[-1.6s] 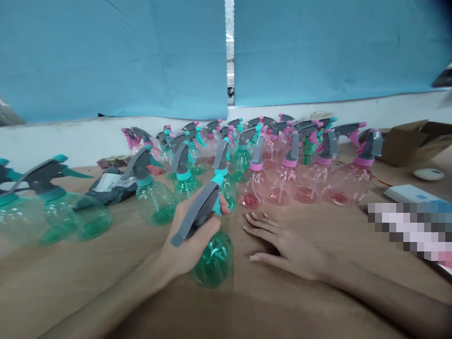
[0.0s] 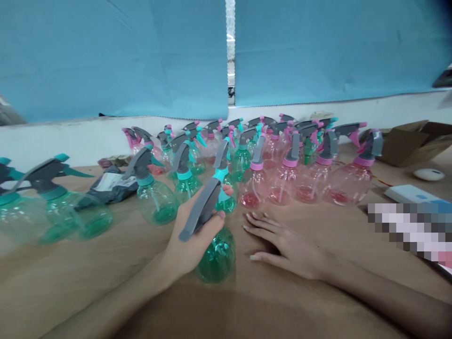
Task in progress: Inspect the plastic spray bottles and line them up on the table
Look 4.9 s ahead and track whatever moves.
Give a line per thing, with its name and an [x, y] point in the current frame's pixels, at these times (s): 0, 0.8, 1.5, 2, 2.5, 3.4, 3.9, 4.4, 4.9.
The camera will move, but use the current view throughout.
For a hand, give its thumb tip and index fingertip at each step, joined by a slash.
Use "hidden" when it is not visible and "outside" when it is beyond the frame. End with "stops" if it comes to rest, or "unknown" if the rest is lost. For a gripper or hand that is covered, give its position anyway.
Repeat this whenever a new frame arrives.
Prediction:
green spray bottle with grey trigger head: [212, 237] [211, 240] [214, 238] [205, 244] [115, 292] [84, 237] [110, 215] [117, 208] [117, 201]
left hand: [222, 212]/[230, 190] [221, 214]/[228, 204] [225, 211]/[230, 195] [216, 217]/[220, 200] [127, 249]/[134, 230] [4, 271]/[5, 235] [41, 267]/[60, 250] [65, 260]/[77, 247] [68, 267]/[78, 253]
right hand: [256, 260]/[244, 224] [256, 261]/[244, 224] [256, 261]/[244, 224] [237, 279]/[228, 238] outside/[135, 266] [59, 276]/[97, 228] [89, 239]/[119, 195] [102, 228]/[124, 194] [87, 258]/[113, 212]

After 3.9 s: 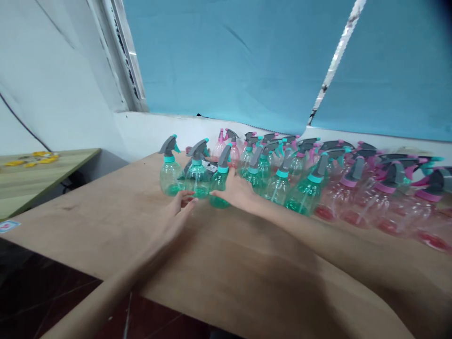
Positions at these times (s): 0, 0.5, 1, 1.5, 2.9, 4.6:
green spray bottle with grey trigger head: [221, 182] [222, 179] [223, 172] stops
green spray bottle with grey trigger head: [253, 173] [253, 173] [253, 173] [251, 179] [321, 238] [324, 220]
left hand: [197, 199]/[195, 194] [203, 201]/[200, 196] [206, 205]/[204, 199] [221, 210]/[219, 206] [341, 213]/[335, 193] [335, 198]/[336, 182]
right hand: [213, 193]/[229, 170] [216, 189]/[229, 170] [227, 203]/[235, 179] [245, 186]/[261, 169] [325, 269]/[313, 222] [340, 254]/[320, 226]

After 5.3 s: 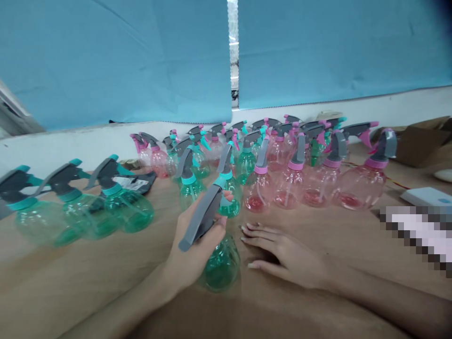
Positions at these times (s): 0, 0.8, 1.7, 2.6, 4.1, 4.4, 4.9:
left hand: [225, 218]/[230, 192] [221, 222]/[229, 193] [220, 223]/[227, 210] [225, 217]/[229, 193] stops

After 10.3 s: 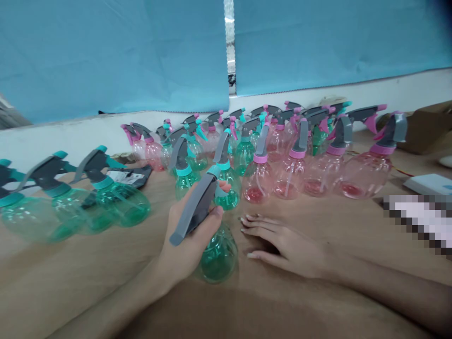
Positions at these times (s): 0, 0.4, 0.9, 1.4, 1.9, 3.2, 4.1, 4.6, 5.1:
left hand: [221, 207]/[226, 186] [221, 206]/[226, 188] [221, 206]/[227, 186] [221, 204]/[228, 191] [221, 207]/[226, 190] [220, 206]/[227, 200] [220, 206]/[227, 195] [221, 208]/[227, 199] [219, 208]/[222, 204]
right hand: [254, 259]/[240, 231] [253, 259]/[241, 231] [254, 247]/[244, 224] stops

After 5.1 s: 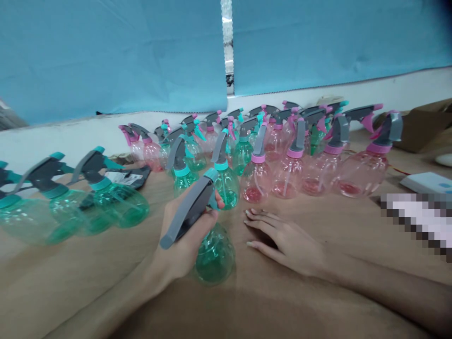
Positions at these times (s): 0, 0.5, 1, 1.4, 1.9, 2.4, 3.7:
green spray bottle with grey trigger head: [208, 239] [210, 234] [207, 239] [183, 250] [128, 251] [144, 207] [140, 198]
left hand: [217, 209]/[220, 204] [217, 205]/[221, 186] [220, 204]/[221, 181] [204, 218]/[200, 190] [110, 272]/[97, 221] [105, 273]/[110, 255] [146, 239]/[155, 233]
right hand: [253, 246]/[243, 222] [252, 247]/[244, 222] [243, 261]/[236, 229] [179, 289]/[197, 234] [116, 270]/[142, 231] [131, 218]/[159, 193] [175, 204]/[195, 174]

